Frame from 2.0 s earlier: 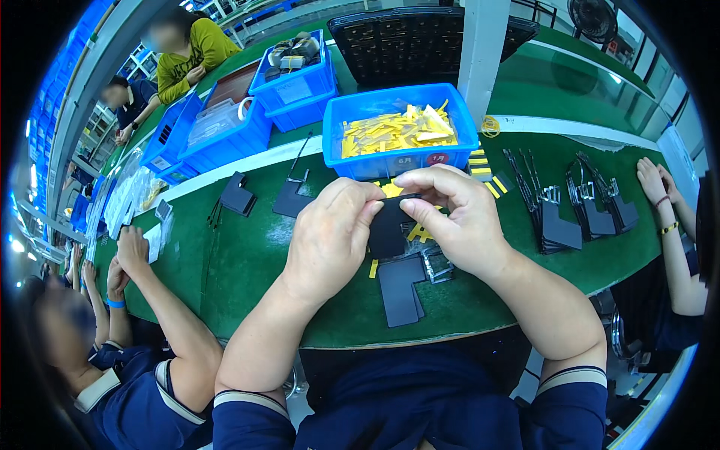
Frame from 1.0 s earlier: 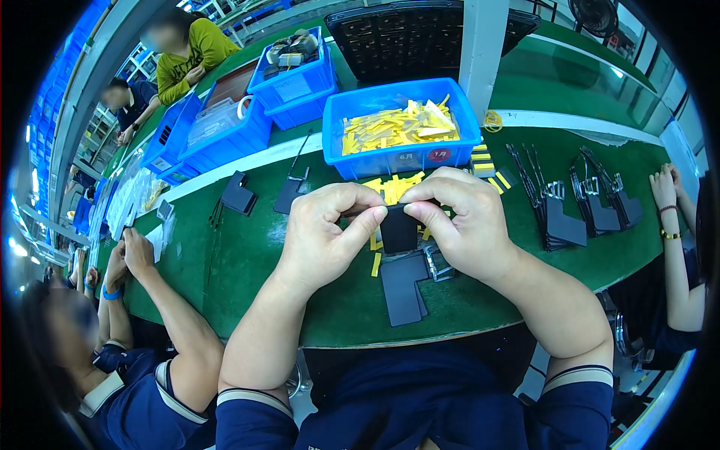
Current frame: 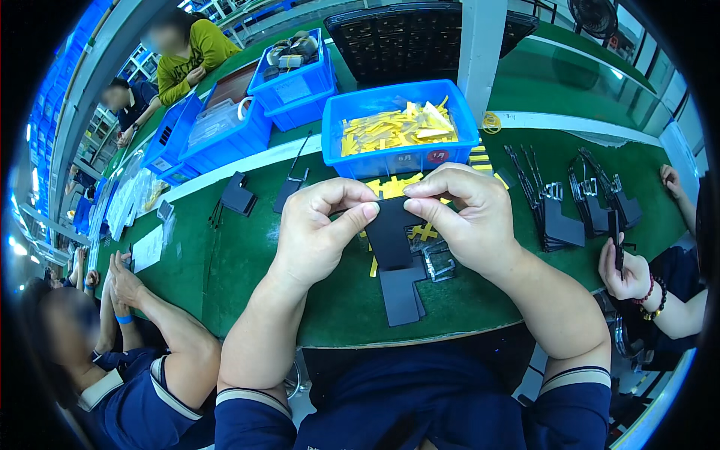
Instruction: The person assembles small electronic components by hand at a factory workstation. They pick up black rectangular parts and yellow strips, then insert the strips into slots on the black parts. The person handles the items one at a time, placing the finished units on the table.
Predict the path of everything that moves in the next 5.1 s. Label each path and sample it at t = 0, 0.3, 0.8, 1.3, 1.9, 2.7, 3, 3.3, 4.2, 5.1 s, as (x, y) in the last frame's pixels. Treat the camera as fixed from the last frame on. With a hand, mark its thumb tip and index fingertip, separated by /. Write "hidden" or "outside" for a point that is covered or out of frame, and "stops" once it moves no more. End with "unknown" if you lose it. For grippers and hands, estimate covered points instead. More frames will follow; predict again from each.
black L-shaped part with cable: (389, 227) (372, 212) (234, 187) (235, 194) stops
black L-shaped part with cable: (616, 238) (616, 238) (616, 238) (616, 238) (616, 238) (616, 238) (616, 238) (639, 245) (466, 201) (408, 284)
sheet of yellow and black adhesive strips: (503, 179) (503, 179) (503, 179) (503, 179) (503, 179) (503, 179) (503, 179) (503, 179) (503, 179) (486, 207)
left hand: (373, 207)/(372, 202) (355, 191)/(356, 189) (215, 179)/(215, 183) (310, 176)/(287, 163) (326, 174)/(319, 160) (360, 98)/(358, 96) (441, 148)/(439, 139) (492, 238)/(497, 225) (444, 206)/(452, 210) (404, 287)/(399, 258)
right hand: (410, 207)/(413, 196) (405, 198)/(403, 178) (407, 212)/(399, 190) (394, 220)/(392, 205) (447, 210)/(448, 198) (490, 297)/(497, 286) (587, 316)/(597, 307) (619, 249)/(622, 219) (501, 204)/(493, 198) (506, 201)/(506, 192)

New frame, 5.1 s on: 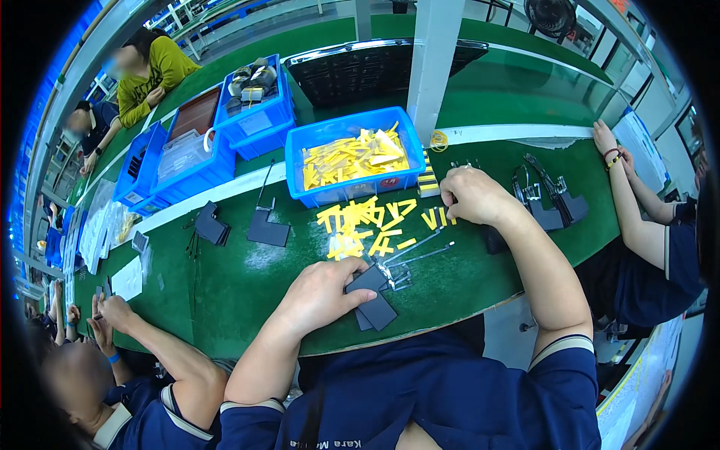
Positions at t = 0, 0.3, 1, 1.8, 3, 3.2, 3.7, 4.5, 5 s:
black L-shaped part with cable: (372, 295) (372, 295) (370, 294) (366, 295) (366, 295) (366, 295) (366, 295) (367, 261) (367, 258)
sheet of yellow and black adhesive strips: (438, 217) (423, 223) (437, 210) (417, 182) (354, 191) (367, 189) (409, 169) (396, 216) (401, 218)
left hand: (370, 297)/(363, 272) (370, 295)/(361, 271) (364, 294)/(352, 275) (358, 267)/(344, 239) (348, 230)/(356, 237) (346, 224)/(345, 217) (336, 242)/(329, 227) (359, 244)/(359, 239) (356, 241)/(357, 237)
right hand: (454, 211)/(454, 204) (443, 221)/(446, 215) (450, 202)/(454, 196) (442, 191)/(441, 188) (364, 207)/(368, 207) (365, 212)/(369, 214) (375, 190)/(378, 183) (370, 220)/(366, 207) (367, 226)/(366, 210)

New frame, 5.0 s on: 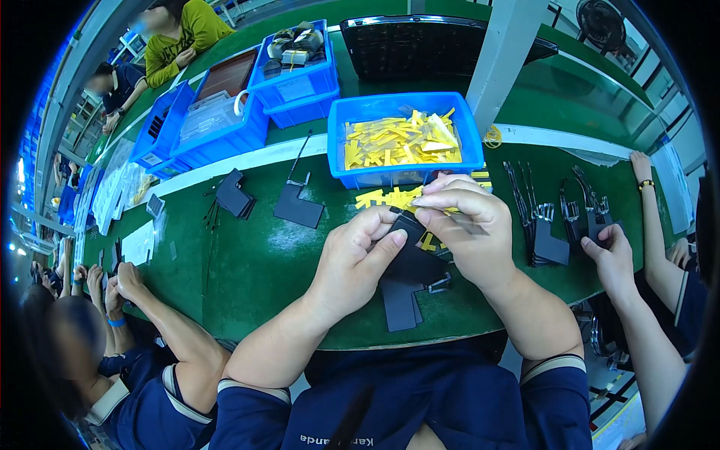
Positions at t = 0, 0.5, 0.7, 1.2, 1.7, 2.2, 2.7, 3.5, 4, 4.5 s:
black L-shaped part with cable: (412, 255) (408, 257) (409, 257) (407, 258) (403, 253) (404, 255) (406, 255) (408, 258) (400, 249) (392, 239)
sheet of yellow and black adhesive strips: (452, 216) (449, 207) (449, 206) (438, 217) (439, 214) (449, 228) (450, 201) (446, 209) (439, 232) (432, 165)
left hand: (401, 234)/(401, 230) (401, 234)/(404, 227) (400, 234)/(403, 228) (401, 235)/(400, 228) (395, 230)/(393, 221) (394, 233)/(393, 223) (397, 233)/(398, 225) (397, 236)/(400, 227) (387, 231)/(390, 222) (378, 217)/(383, 204)
right hand: (417, 220)/(419, 202) (420, 217)/(419, 202) (420, 218)/(418, 204) (413, 217)/(416, 204) (412, 222)/(414, 205) (415, 223)/(418, 207) (418, 215)/(419, 204) (413, 221)/(414, 204) (425, 223)/(430, 214) (433, 202)/(442, 210)

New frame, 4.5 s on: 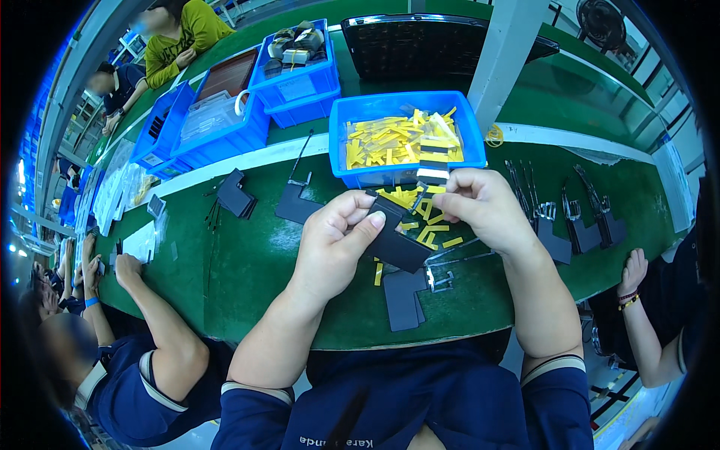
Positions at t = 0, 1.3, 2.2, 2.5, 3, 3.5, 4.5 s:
black L-shaped part with cable: (394, 238) (407, 239) (406, 240) (407, 252) (411, 258) (406, 237) (409, 240)
sheet of yellow and black adhesive strips: (433, 164) hidden hidden (445, 242) (445, 242) (445, 242) hidden
left hand: (379, 216)/(385, 204) (408, 243)/(404, 226) (396, 233)/(389, 218) (396, 235)/(395, 221) (399, 238)/(402, 227) (392, 224)/(387, 207) (389, 226)/(386, 211)
right hand: (434, 202)/(443, 209) (424, 235)/(429, 225) (420, 235)/(427, 185) (431, 220)/(423, 219) (440, 187)/(434, 170) (437, 207)/(443, 195) (437, 203)/(438, 196)

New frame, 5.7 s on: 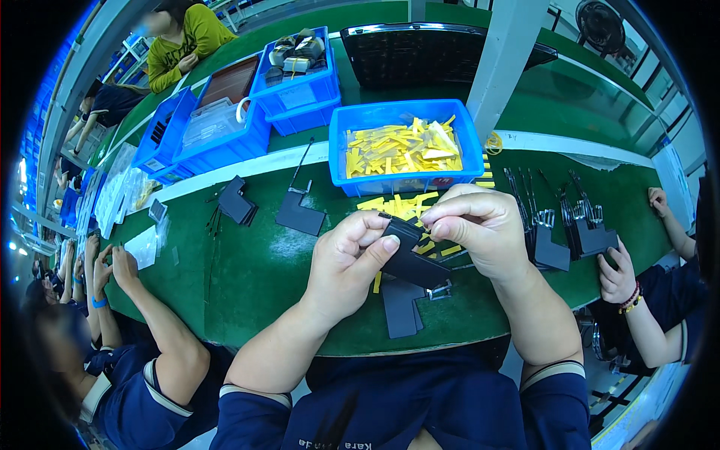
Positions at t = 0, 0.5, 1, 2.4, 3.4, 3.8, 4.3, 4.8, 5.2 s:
black L-shaped part with cable: (409, 255) (408, 253) (408, 257) (410, 271) (404, 247) (400, 253) (405, 272) (393, 248) (404, 246)
left hand: (391, 238)/(392, 228) (404, 249)/(397, 234) (405, 246)/(398, 234) (407, 253)/(402, 241) (387, 227)/(388, 216) (396, 238)/(394, 228) (404, 252)/(409, 247) (398, 239)/(395, 223) (400, 250)/(402, 227)
right hand: (430, 238)/(424, 217) (430, 230)/(430, 222) (428, 231)/(432, 226) (429, 242)/(430, 237) (409, 242)/(414, 230) (410, 245)/(418, 237) (412, 256)/(422, 247) (416, 242)/(416, 218) (407, 239)/(416, 231)

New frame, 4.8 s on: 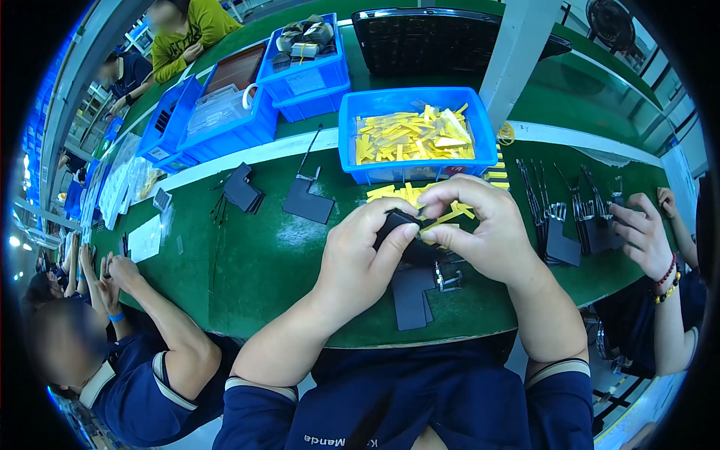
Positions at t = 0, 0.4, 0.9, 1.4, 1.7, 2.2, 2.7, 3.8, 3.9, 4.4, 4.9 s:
black L-shaped part with cable: (405, 237) (417, 236) (411, 237) (413, 244) (414, 247) (413, 255) (412, 248) (411, 264) (410, 259) (406, 228) (558, 150)
left hand: (410, 228)/(407, 211) (412, 240)/(415, 215) (415, 238)/(411, 213) (417, 240)/(409, 216) (415, 240)/(406, 215) (416, 237)/(407, 213) (405, 219)/(404, 198) (408, 221)/(410, 215) (404, 218)/(405, 208) (386, 208)/(386, 188) (434, 286)/(427, 232)
right hand: (429, 232)/(430, 206) (420, 228)/(429, 220) (425, 231)/(426, 215) (427, 225)/(429, 217) (425, 223)/(426, 219) (429, 220)/(426, 213) (433, 215)/(424, 212) (420, 231)/(420, 226) (420, 226)/(417, 221) (427, 232)/(431, 226) (572, 157)/(569, 155)

